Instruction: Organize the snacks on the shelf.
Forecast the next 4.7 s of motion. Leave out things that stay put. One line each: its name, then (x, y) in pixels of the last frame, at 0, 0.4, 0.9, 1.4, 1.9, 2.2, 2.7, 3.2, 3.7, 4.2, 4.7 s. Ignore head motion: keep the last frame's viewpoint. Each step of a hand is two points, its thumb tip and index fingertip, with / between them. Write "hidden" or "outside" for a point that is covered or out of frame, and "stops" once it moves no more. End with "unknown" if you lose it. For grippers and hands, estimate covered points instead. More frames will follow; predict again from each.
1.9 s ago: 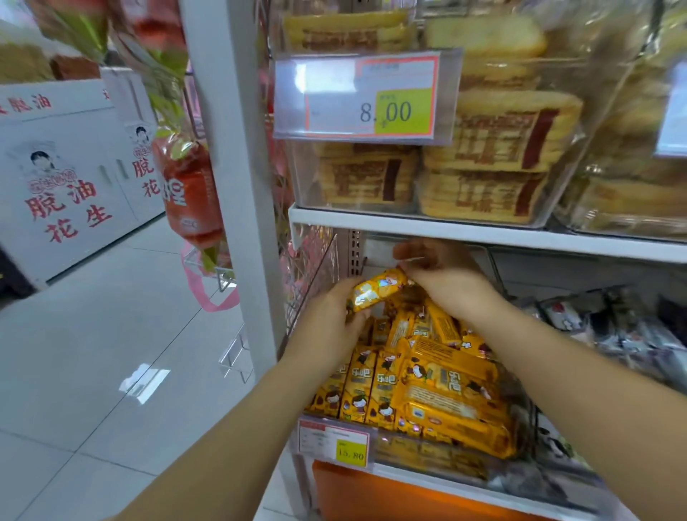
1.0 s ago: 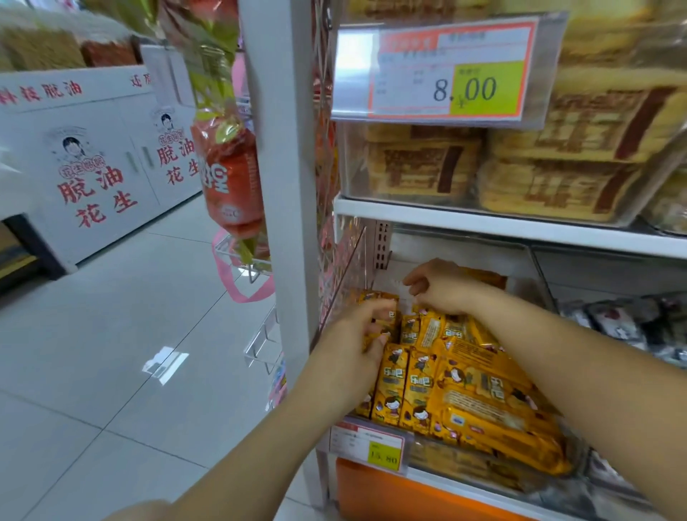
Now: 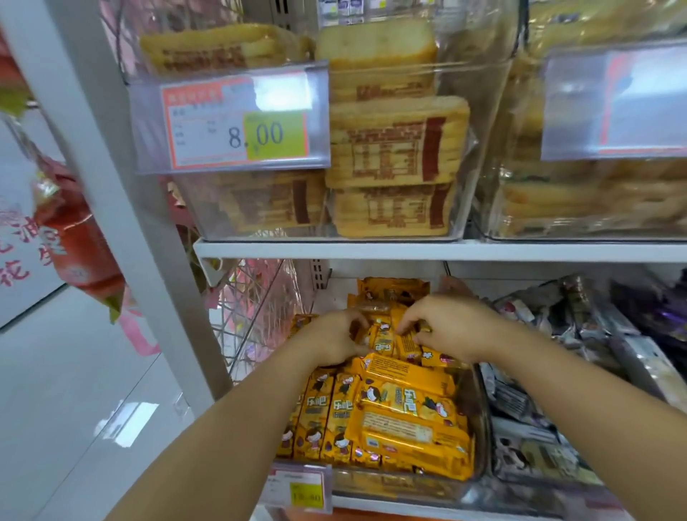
orange snack packet: (365, 331) (354, 332) (342, 338) (340, 318) (343, 331) (342, 343) (337, 345) (331, 348) (331, 348) hidden hidden
orange snack packet: hidden hidden hidden hidden hidden hidden (381, 327) (363, 323) (369, 303) (362, 338) hidden
orange snack packet: hidden hidden hidden hidden hidden hidden (404, 335) (387, 311) (408, 291) (404, 301) (391, 312)
left hand: (374, 351)/(368, 325) (354, 332)/(359, 296) (326, 329)/(354, 305) (347, 306)/(332, 287) (344, 302)/(330, 278) (341, 324)/(346, 318) (389, 355)/(383, 318) (366, 310)/(367, 285) (350, 307)/(365, 281) (355, 354)/(373, 351) (385, 321)/(394, 288)
right hand: (407, 329)/(387, 326) (407, 329)/(386, 325) (406, 329)/(387, 325) (404, 328)/(385, 323) (404, 328)/(384, 322) (404, 323)/(384, 318) (406, 318)/(386, 312) (403, 318)/(385, 313) (402, 310)/(387, 272) (400, 303)/(409, 301) (393, 310)/(404, 273)

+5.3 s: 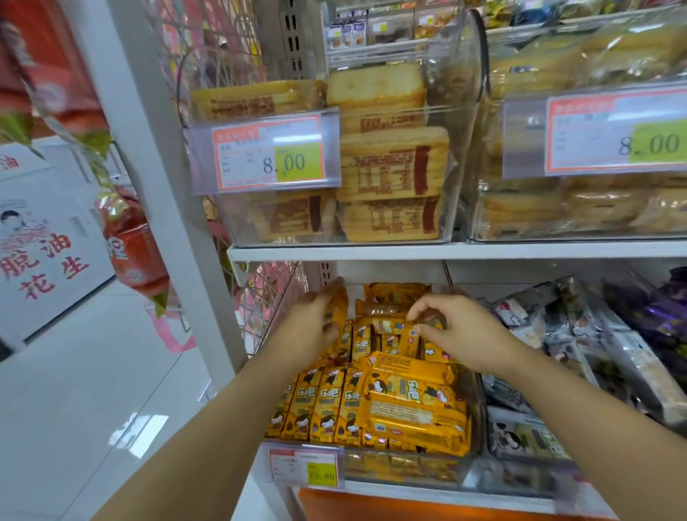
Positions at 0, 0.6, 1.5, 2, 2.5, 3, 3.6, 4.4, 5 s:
orange snack packet: (409, 367) (409, 367) (413, 365) (411, 367) (359, 307) hidden hidden hidden hidden
bunch of orange snack packets: (413, 408) (413, 408) (411, 411) (410, 413) (331, 380) (329, 369) (367, 319) (359, 336) (353, 335)
left hand: (338, 319)/(344, 270) (314, 331)/(327, 302) (395, 432)/(398, 371) (395, 442)/(394, 367) (329, 401)/(307, 345) (329, 391)/(299, 337) (359, 327)/(363, 300) (338, 345)/(346, 331) (323, 352)/(346, 324)
right hand: (411, 325)/(403, 321) (335, 310)/(353, 291) (411, 390)/(384, 349) (415, 383)/(391, 336) (367, 318)/(359, 298) (345, 291)/(339, 323) (367, 304)/(381, 280) (365, 338)/(365, 317) (356, 337)/(354, 315)

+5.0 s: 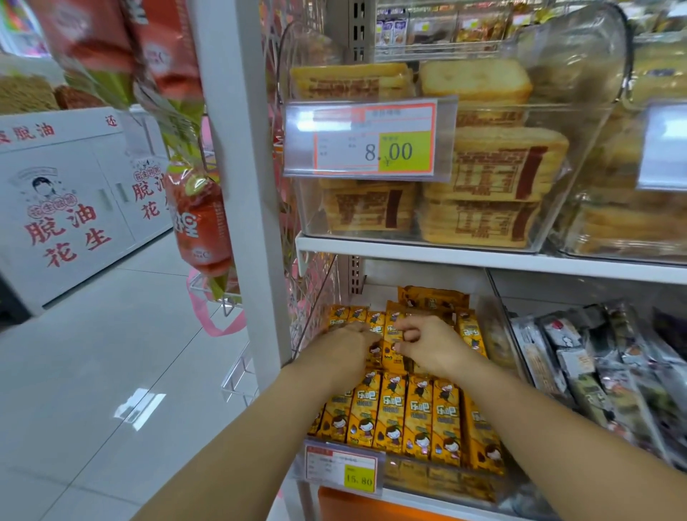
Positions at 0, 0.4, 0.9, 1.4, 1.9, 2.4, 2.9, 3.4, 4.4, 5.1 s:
orange snack packet: hidden (446, 351) (452, 340) (462, 309) (464, 329) (485, 346) (484, 352) stops
orange snack packet: hidden hidden hidden hidden hidden hidden hidden (469, 311) (444, 344) (451, 349)
left hand: (358, 351)/(382, 325) (431, 325)/(437, 310) (450, 347)/(447, 318) (467, 331)/(466, 294) (470, 310)/(474, 276) (426, 323)/(429, 315) (483, 336)/(470, 314) (437, 307)/(443, 280) (436, 309)/(438, 311) (439, 317)/(435, 312)
right hand: (394, 340)/(391, 317) (486, 312)/(473, 295) (497, 328)/(481, 319) (460, 294)/(472, 289) (460, 316)/(460, 277) (490, 324)/(479, 300) (488, 326)/(479, 303) (492, 326)/(478, 306) (490, 327)/(475, 311) (490, 328)/(475, 311)

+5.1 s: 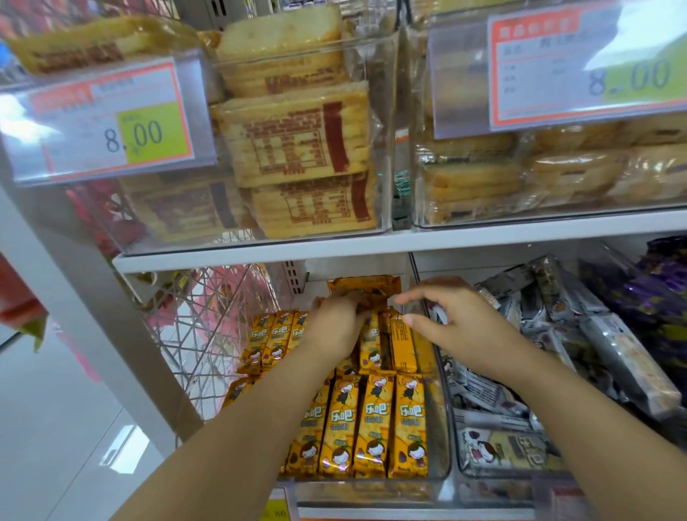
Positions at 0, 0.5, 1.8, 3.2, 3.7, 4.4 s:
orange snack packet: (365, 285) (365, 285) (365, 285) (377, 285) (371, 279) (380, 310)
left hand: (367, 306)/(365, 302) (371, 349)/(379, 338) (398, 331)/(403, 312) (367, 290)/(375, 276) (352, 281)/(355, 260) (384, 323)/(378, 265)

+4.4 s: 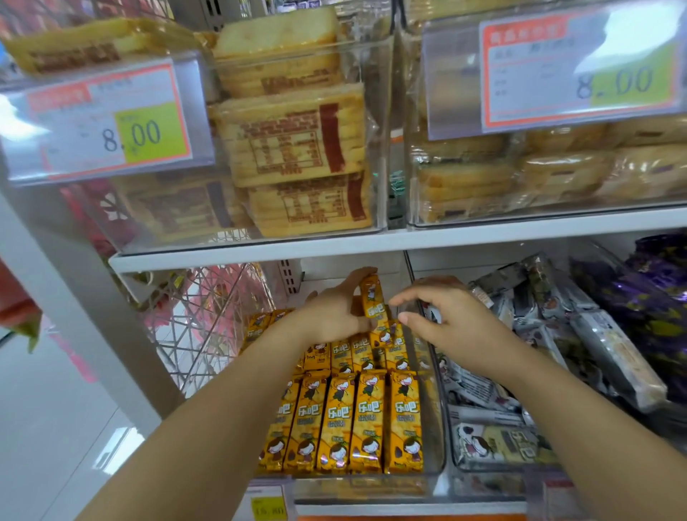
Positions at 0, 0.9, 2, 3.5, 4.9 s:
orange snack packet: (376, 309) (378, 334) (349, 349) (349, 349) hidden
orange snack packet: hidden (351, 302) (341, 305) (342, 300) (327, 364)
orange snack packet: hidden hidden hidden (345, 325) (309, 397)
left hand: (380, 322)/(373, 264) (392, 345)/(383, 294) (325, 337)/(333, 311) (304, 326)/(311, 305) (373, 304)/(396, 307)
right hand: (397, 311)/(382, 300) (398, 312)/(383, 303) (364, 302)/(364, 279) (347, 315)/(346, 288) (419, 293)/(405, 280)

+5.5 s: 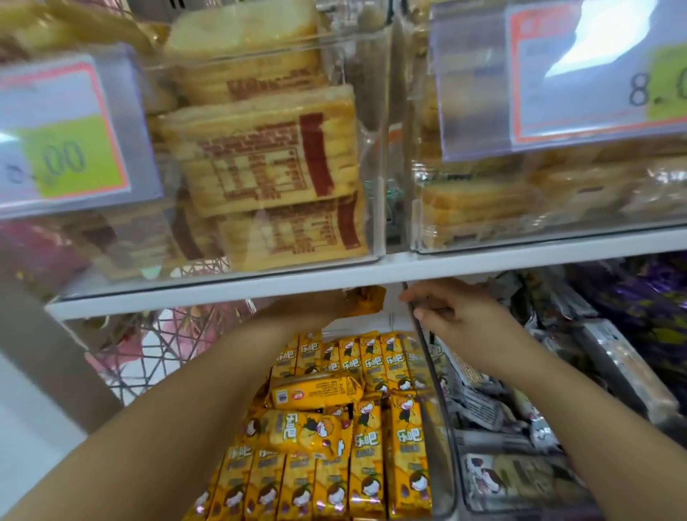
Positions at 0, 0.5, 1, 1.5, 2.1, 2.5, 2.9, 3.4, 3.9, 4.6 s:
orange snack packet: (316, 391) (316, 391) (338, 346) (356, 355) (351, 348) (360, 330) (356, 356) (355, 362) hidden hidden
orange snack packet: (292, 432) (292, 432) (292, 432) (292, 432) (292, 432) (292, 432) (292, 432) (307, 434) (376, 327) (374, 364)
left hand: (368, 303)/(369, 303) (341, 340)/(359, 336) (360, 327)/(358, 286) (373, 327)/(365, 306) (366, 312)/(370, 301) (374, 344)/(363, 322) (375, 343)/(369, 307) (317, 451)/(326, 402) (386, 305)/(376, 279) (397, 333)/(387, 337)
right hand: (414, 308)/(397, 298) (417, 314)/(394, 308) (417, 314)/(391, 312) (418, 314)/(392, 308) (417, 313)/(390, 311) stops

